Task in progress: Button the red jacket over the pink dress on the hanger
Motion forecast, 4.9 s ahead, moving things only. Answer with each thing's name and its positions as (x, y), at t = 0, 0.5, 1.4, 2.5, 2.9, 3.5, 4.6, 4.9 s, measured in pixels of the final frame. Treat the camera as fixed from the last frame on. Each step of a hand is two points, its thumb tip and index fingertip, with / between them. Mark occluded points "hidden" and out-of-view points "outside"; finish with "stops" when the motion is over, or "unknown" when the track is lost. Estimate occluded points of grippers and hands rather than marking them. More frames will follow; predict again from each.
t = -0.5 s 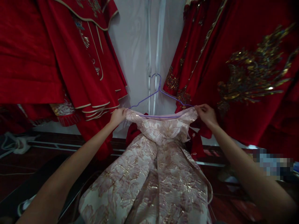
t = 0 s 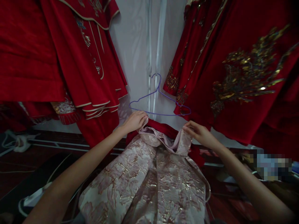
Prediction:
short red jacket: (160, 128) (160, 128) (160, 128) (160, 128) (160, 128) (160, 128) (127, 132) (127, 132)
pink brocade dress: (155, 174) (156, 172) (156, 169) (152, 166) (154, 162) (156, 164) (153, 167) (153, 167)
left hand: (147, 118)/(147, 119) (160, 119)/(162, 120) (162, 117)/(165, 118) (136, 103)/(137, 105) (136, 114)/(136, 113) (140, 120)/(138, 120) (133, 120)/(131, 118) (130, 124)/(131, 125)
right hand: (185, 129)/(184, 129) (201, 116)/(201, 116) (180, 100)/(180, 101) (182, 101)/(184, 103) stops

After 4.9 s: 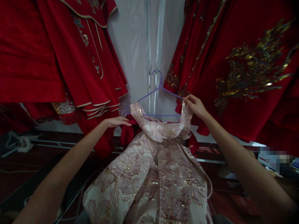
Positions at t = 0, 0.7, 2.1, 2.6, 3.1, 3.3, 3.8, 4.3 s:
short red jacket: (128, 132) (158, 108) (159, 109) (158, 107) (159, 108) (162, 116) (162, 119) (160, 121)
purple wire hanger: (159, 98) (159, 99) hidden (158, 88) stops
left hand: (131, 123)/(132, 124) (150, 92)/(148, 95) (142, 100)/(141, 103) (143, 104)/(144, 105) (144, 104)/(146, 105) (148, 109)/(149, 110) (153, 114)/(153, 111) (156, 119)/(153, 115)

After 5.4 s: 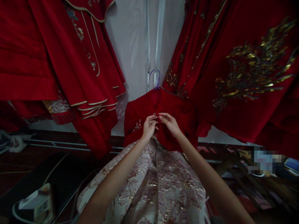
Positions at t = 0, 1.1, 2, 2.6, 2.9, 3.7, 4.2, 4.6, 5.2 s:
left hand: (157, 121)/(155, 116) (155, 119)/(155, 117) (150, 130)/(151, 124) (141, 124)/(151, 126) (144, 127)/(148, 127) (136, 123)/(139, 122) (142, 124)/(141, 122) (142, 126)/(141, 123) (145, 127)/(144, 125)
right hand: (161, 117)/(159, 114) (157, 117)/(156, 113) (159, 130)/(161, 130) (154, 131)/(155, 128) (150, 134)/(153, 130) (145, 123)/(145, 123) (144, 122)/(144, 121) (144, 123)/(144, 123) (146, 128)/(143, 123)

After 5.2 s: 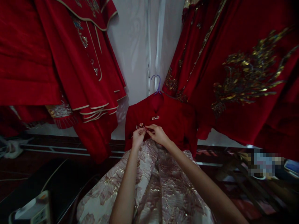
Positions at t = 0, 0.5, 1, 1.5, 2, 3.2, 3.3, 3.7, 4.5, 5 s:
left hand: (146, 130)/(146, 129) (143, 129)/(140, 126) (145, 128)/(143, 125) (145, 128)/(144, 126) (143, 139)/(137, 133) (153, 143)/(152, 140) (153, 143)/(152, 141) (153, 142)/(152, 140) (146, 139)/(145, 139) (154, 144)/(151, 142)
right hand: (148, 132)/(145, 127) (150, 128)/(148, 126) (148, 125)/(146, 124) (149, 126)/(147, 126) (161, 134)/(159, 133) (155, 141)/(154, 139) (155, 140)/(154, 138) (155, 140)/(153, 138) (163, 137)/(160, 136) (155, 144)/(156, 140)

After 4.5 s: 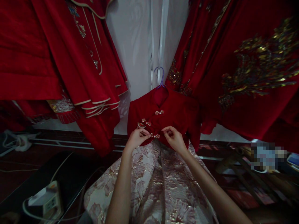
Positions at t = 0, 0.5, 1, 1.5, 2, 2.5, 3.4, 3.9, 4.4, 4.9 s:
short red jacket: (163, 119) (163, 120) (164, 120) (165, 119) (164, 119) (168, 120) (164, 102) (164, 105) (136, 123) (136, 123)
pink brocade dress: (157, 173) (157, 173) (157, 173) (157, 173) (157, 173) (157, 173) (160, 166) (163, 165) stops
purple wire hanger: (161, 85) (161, 85) (161, 85) (161, 85) (161, 85) (161, 85) (161, 85) (164, 96) stops
left hand: (149, 134)/(148, 133) (157, 139)/(154, 137) (155, 133)/(152, 131) (147, 123)/(148, 122) (147, 123)/(148, 122) (163, 115)/(162, 113) unknown
right hand: (166, 131)/(163, 130) (158, 138)/(159, 135) (160, 137)/(159, 135) (165, 140)/(161, 136) (164, 140)/(162, 136) (177, 149)/(174, 145) (179, 106)/(181, 103) (189, 94)/(189, 104) (200, 96)/(196, 104) (203, 101)/(201, 102)

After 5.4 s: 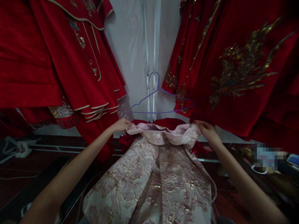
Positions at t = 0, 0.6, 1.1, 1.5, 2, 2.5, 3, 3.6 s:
left hand: (133, 123)/(132, 126) (160, 122)/(159, 123) (159, 121)/(159, 122) (159, 121)/(159, 122) (165, 121)/(166, 122) (162, 119)/(162, 122) (164, 121)/(165, 123) (150, 107)/(151, 108)
right hand: (197, 121)/(195, 120) (200, 112)/(198, 111) (208, 107)/(205, 105) (217, 109)/(215, 105) (188, 97)/(186, 94) (181, 96)/(180, 96) (185, 92)/(187, 103) (180, 95)/(182, 99)

